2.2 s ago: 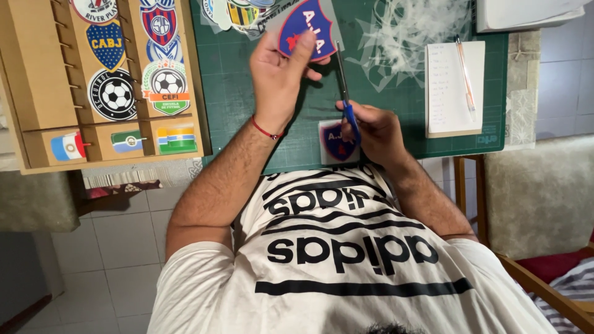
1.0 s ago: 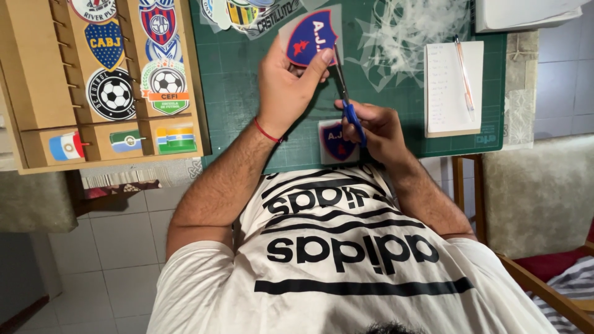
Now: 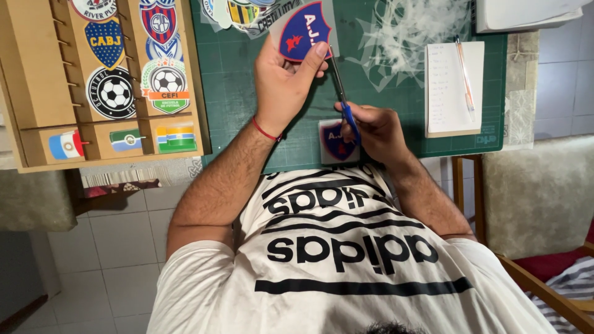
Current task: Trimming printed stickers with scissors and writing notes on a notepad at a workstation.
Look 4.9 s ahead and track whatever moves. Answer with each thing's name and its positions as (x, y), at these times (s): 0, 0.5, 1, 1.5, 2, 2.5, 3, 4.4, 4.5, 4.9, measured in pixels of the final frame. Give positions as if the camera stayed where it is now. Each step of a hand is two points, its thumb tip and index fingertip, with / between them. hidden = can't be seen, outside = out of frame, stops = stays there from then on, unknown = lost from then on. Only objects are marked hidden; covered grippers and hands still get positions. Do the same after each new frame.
blue A.J.A. shield sticker: (305, 32) (314, 41) (316, 43) (322, 46) (327, 51) (332, 53) (331, 50) (313, 42) (317, 45) (322, 48)
left hand: (324, 48)/(309, 24) (324, 44)/(327, 47) (325, 46)/(327, 51) (330, 48)/(333, 49) (335, 54)/(337, 63) (339, 55)/(340, 66) (337, 56)/(340, 59) (317, 41)/(318, 47) (322, 44)/(324, 46) (328, 47)/(325, 64)

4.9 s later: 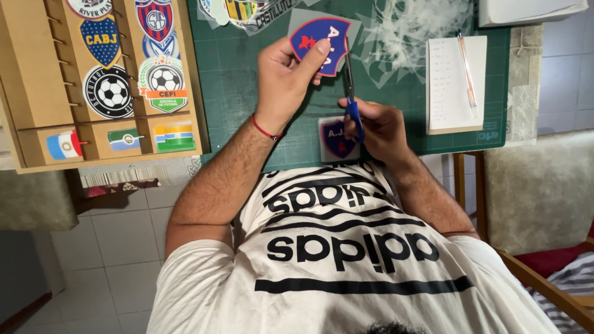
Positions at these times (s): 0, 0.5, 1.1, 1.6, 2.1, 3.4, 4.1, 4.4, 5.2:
blue A.J.A. shield sticker: (321, 45) (328, 48) (336, 54) (344, 60) (337, 54) (318, 28) (324, 33) (324, 32) (328, 35)
left hand: (326, 44)/(324, 61) (333, 50)/(329, 64) (340, 57)/(336, 73) (350, 67)/(339, 84) (342, 62)/(341, 57) (320, 42)/(314, 29) (327, 48)/(318, 22) stops

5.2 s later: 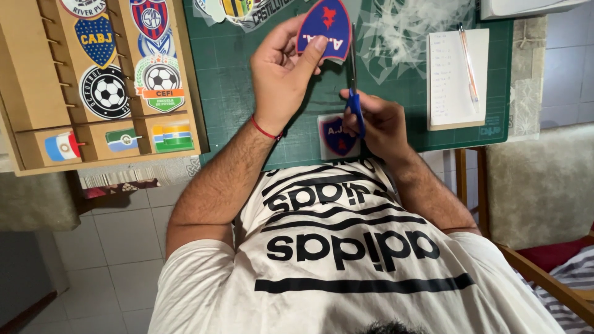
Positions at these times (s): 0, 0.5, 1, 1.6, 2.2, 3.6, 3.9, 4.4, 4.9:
blue-handled scissors: (354, 85) (357, 85) (356, 84) (356, 84) (361, 81) (362, 81) (361, 81) (364, 79) (385, 71)
blue A.J.A. shield sticker: (325, 31) (331, 34) (329, 33) (327, 33) (337, 41) (337, 43) (336, 42) (339, 46) (335, 36)
left hand: (322, 43)/(313, 17) (329, 47)/(321, 22) (326, 44)/(317, 17) (322, 42)/(314, 15) (331, 50)/(323, 21) (323, 45)/(318, 16) (320, 43)/(316, 13) (326, 45)/(323, 17) (315, 37)/(309, 8)
right hand: (347, 115)/(343, 93) (350, 110)/(346, 92) (350, 110)/(346, 92) (349, 110)/(346, 93) (353, 109)/(348, 91) (352, 109)/(350, 91) (352, 109)/(349, 91) (356, 110)/(353, 89) (371, 105)/(369, 79)

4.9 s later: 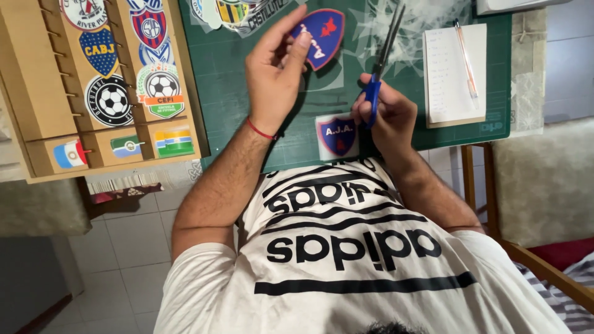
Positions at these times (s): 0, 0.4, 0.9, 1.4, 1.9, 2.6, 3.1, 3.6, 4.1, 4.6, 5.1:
blue-handled scissors: (378, 71) (330, 102) (340, 83) (388, 65) (397, 79) (360, 94) (337, 97) (336, 99) (337, 100) (341, 103) (341, 106)
blue A.J.A. shield sticker: (319, 38) (262, 63) (252, 72) stops
blue A.J.A. shield sticker: (338, 135) (338, 135) (338, 135) (338, 135) (338, 130) (300, 51) (299, 39) (301, 44) (299, 49) (299, 50) (298, 56)
clear plastic film offcut: (325, 73) (325, 73) (339, 54) (356, 45) stops
left hand: (306, 40)/(299, 11) (244, 64)/(235, 8) (233, 53)/(220, 14) (261, 91)/(259, 65) (332, 140)/(326, 116) (300, 64)/(294, 42) (318, 57)/(302, 41) (320, 63)/(304, 45) (319, 67)/(307, 51) (321, 68)/(309, 55) (315, 55)/(318, 70)
right hand: (364, 105)/(363, 78) (342, 125)/(335, 85) (339, 109)/(352, 65) (374, 98)/(401, 50) (376, 110)/(401, 66) (359, 134)/(351, 90) (333, 131)/(324, 118) (331, 130)/(324, 106) (333, 133)/(327, 105) (331, 130)/(329, 111) (335, 134)/(332, 112)

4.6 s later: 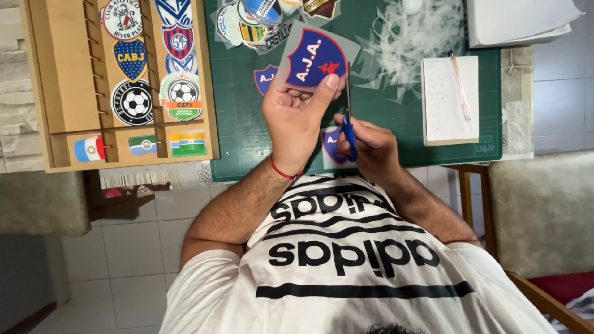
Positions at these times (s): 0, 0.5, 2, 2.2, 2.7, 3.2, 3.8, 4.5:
blue-handled scissors: (348, 115) (347, 119) (359, 131) stops
blue A.J.A. shield sticker: (316, 60) (315, 65) (328, 83) (328, 84) (335, 91) (331, 93) (335, 104) (331, 105)
left hand: (334, 78)/(324, 66) (329, 67)/(331, 80) (341, 92)/(339, 87) (342, 93)/(339, 89) (346, 101)/(344, 99) (346, 104)/(344, 95) (351, 119)/(350, 103) (340, 119)/(341, 105)
right hand: (338, 139)/(336, 122) (341, 144)/(340, 123) (352, 155)/(352, 129) (353, 156)/(355, 129) (352, 154)/(352, 126) (356, 158)/(356, 132) stops

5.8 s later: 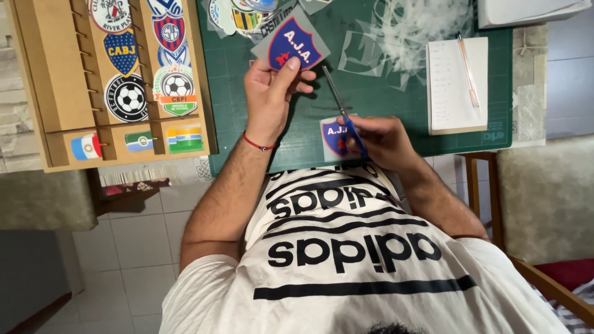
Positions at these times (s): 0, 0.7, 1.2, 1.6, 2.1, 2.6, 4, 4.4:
blue A.J.A. shield sticker: (294, 47) (296, 55) (297, 55) (297, 56) (304, 59) (307, 64) (318, 70) (325, 75)
left hand: (296, 62)/(296, 55) (302, 69)/(293, 56) (303, 69)/(295, 55) (303, 70)/(296, 55) (310, 75)/(305, 68) (316, 80)/(309, 76) (317, 77)/(322, 69) (325, 84)/(330, 87)

